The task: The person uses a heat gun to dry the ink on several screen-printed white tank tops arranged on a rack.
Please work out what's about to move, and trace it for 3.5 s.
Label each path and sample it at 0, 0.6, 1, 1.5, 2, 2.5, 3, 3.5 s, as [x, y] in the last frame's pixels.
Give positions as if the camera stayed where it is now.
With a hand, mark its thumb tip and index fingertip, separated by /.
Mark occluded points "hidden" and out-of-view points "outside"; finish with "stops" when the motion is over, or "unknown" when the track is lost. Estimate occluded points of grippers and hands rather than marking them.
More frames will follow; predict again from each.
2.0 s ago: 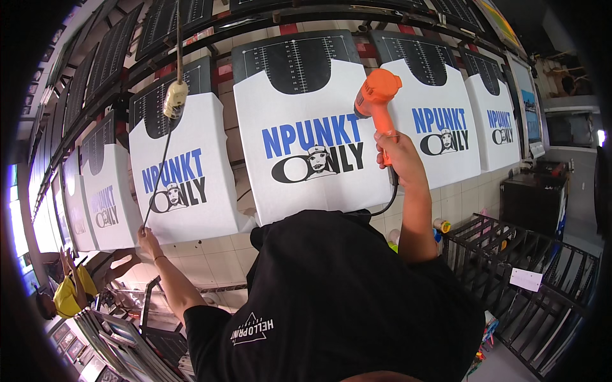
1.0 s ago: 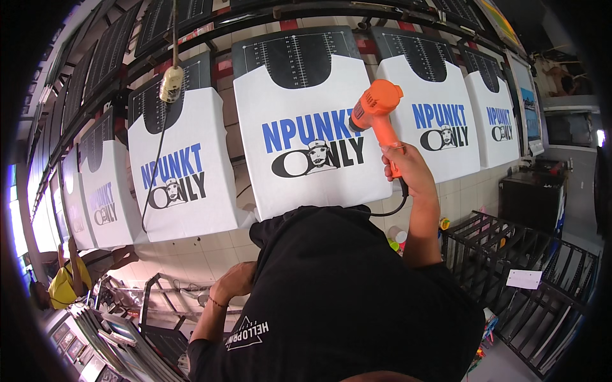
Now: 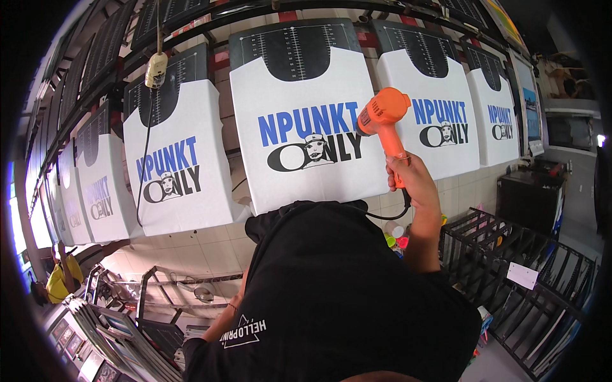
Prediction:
orange heat gun: [384, 120] [382, 96] [368, 90] [364, 87] [363, 101] [366, 113] [368, 117] [356, 115]
left hand: [265, 274]/[263, 259] [263, 266]/[258, 245] [274, 252]/[273, 223] [269, 250]/[272, 224] [245, 147]/[234, 137] [255, 146]/[239, 135] [257, 148]/[239, 137] [259, 158]/[240, 147]
right hand: [390, 158]/[387, 161] [383, 130]/[382, 136] [370, 124]/[369, 130] [367, 122]/[367, 129] [370, 136]/[369, 142] [375, 150]/[374, 155] [377, 156]/[376, 161] [368, 155]/[368, 160]

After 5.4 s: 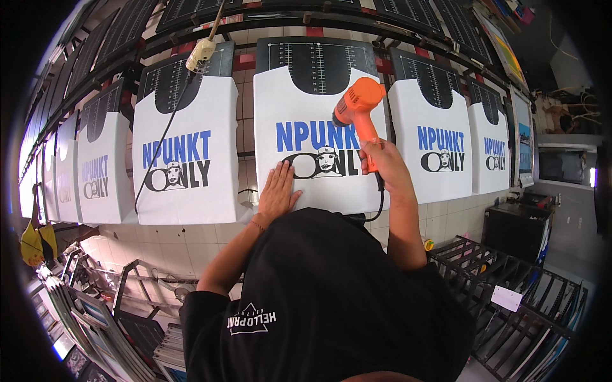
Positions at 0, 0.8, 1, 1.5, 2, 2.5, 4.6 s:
orange heat gun: [361, 110] [363, 127] [363, 136] [356, 118] [351, 104] [348, 126] [339, 129]
right hand: [363, 142]/[361, 147] [369, 162]/[367, 167] [370, 172]/[369, 176] [362, 152]/[362, 157] [357, 137]/[356, 144] [354, 157]/[353, 165] [347, 167]/[345, 172]

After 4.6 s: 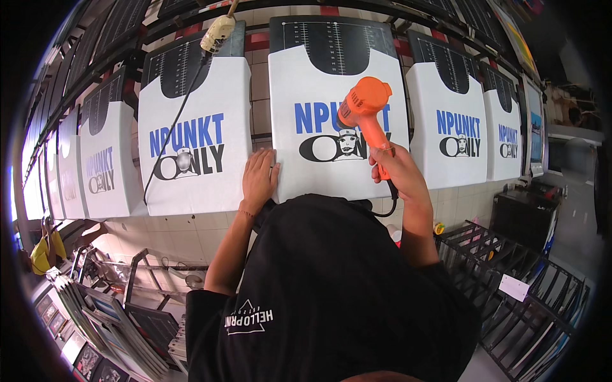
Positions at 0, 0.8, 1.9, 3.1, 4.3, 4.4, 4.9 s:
orange heat gun: [365, 111] [365, 88] [354, 103] [357, 104] [333, 88] [329, 87] [326, 89]
right hand: [375, 151]/[371, 155] [373, 121]/[372, 132] [365, 141]/[363, 146] [367, 142]/[365, 147] [333, 122]/[334, 131] stops

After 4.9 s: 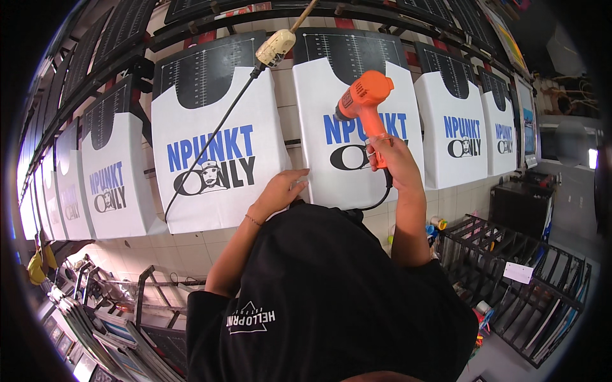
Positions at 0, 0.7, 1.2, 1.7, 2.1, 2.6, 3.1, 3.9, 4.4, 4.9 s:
orange heat gun: [365, 104] [378, 111] [380, 121] [368, 105] [372, 120] [371, 131] [370, 135] [364, 134] [361, 121] [358, 112]
black power cord with cream socket: [221, 124] [221, 124] [221, 124] [221, 124] [221, 121] [216, 117] [213, 117] [223, 115] [209, 115] [206, 110]
left hand: [307, 186]/[308, 174] [271, 367]/[336, 344] [274, 355]/[325, 337] [136, 203]/[144, 200] [159, 215]/[161, 212] [158, 214]/[159, 214] [158, 212]/[155, 211] [171, 205]/[159, 207] [158, 205]/[157, 206] [158, 204]/[160, 203]
right hand: [371, 138]/[369, 143] [379, 145]/[377, 150] [382, 155]/[380, 161] [375, 139]/[371, 145] [376, 156]/[374, 160] [378, 169]/[375, 171] [379, 173]/[375, 176] [368, 169]/[365, 174] [365, 156]/[363, 162] [363, 146]/[361, 153]

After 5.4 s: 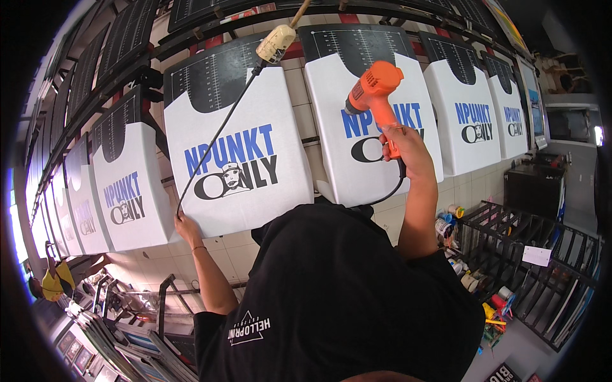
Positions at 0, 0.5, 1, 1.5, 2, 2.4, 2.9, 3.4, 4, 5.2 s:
orange heat gun: [376, 95] [368, 96] [365, 95] [368, 103] [371, 111] [372, 117] [369, 127] [377, 128] [335, 114] [249, 118]
black power cord with cream socket: [226, 119] [220, 114] [228, 118] [224, 113] [226, 117] [224, 114] [226, 117] [221, 112] [203, 173] [130, 201]
left hand: [178, 211]/[180, 212] [178, 212]/[180, 213] [178, 211]/[180, 212] [178, 211]/[181, 212] [178, 211]/[179, 211] [179, 211]/[180, 212] [179, 210]/[180, 211] [179, 210]/[179, 210] [177, 254]/[177, 252] [106, 240]/[110, 242]
right hand: [384, 127]/[382, 135] [377, 128]/[375, 138] [370, 130]/[369, 136] [375, 137]/[374, 144] [380, 146]/[377, 151] [381, 154]/[378, 158] [382, 164]/[381, 168] [389, 166]/[387, 169] [343, 154]/[342, 160] [254, 153]/[262, 161]

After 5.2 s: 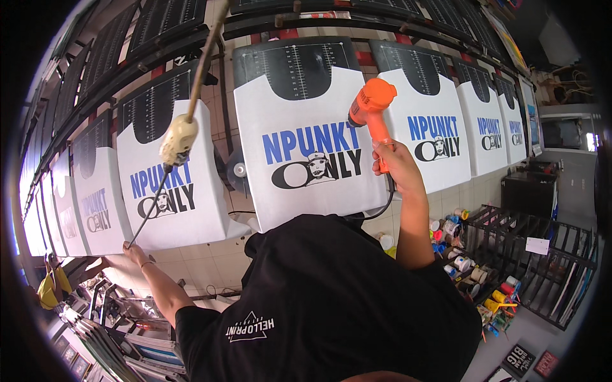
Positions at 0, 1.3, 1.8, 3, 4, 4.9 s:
orange heat gun: [372, 111] [379, 112] [379, 116] [380, 119] [379, 137] [361, 107]
black power cord with cream socket: [158, 194] [163, 142] stops
left hand: [124, 239]/[128, 240] [158, 332]/[163, 322] outside [442, 309]/[422, 309] [253, 169]/[245, 165] [254, 170]/[249, 170]
right hand: [378, 142]/[377, 150] [382, 142]/[380, 149] [382, 148]/[381, 156] [392, 148]/[388, 153] [389, 168]/[387, 174] [372, 138]/[371, 143]

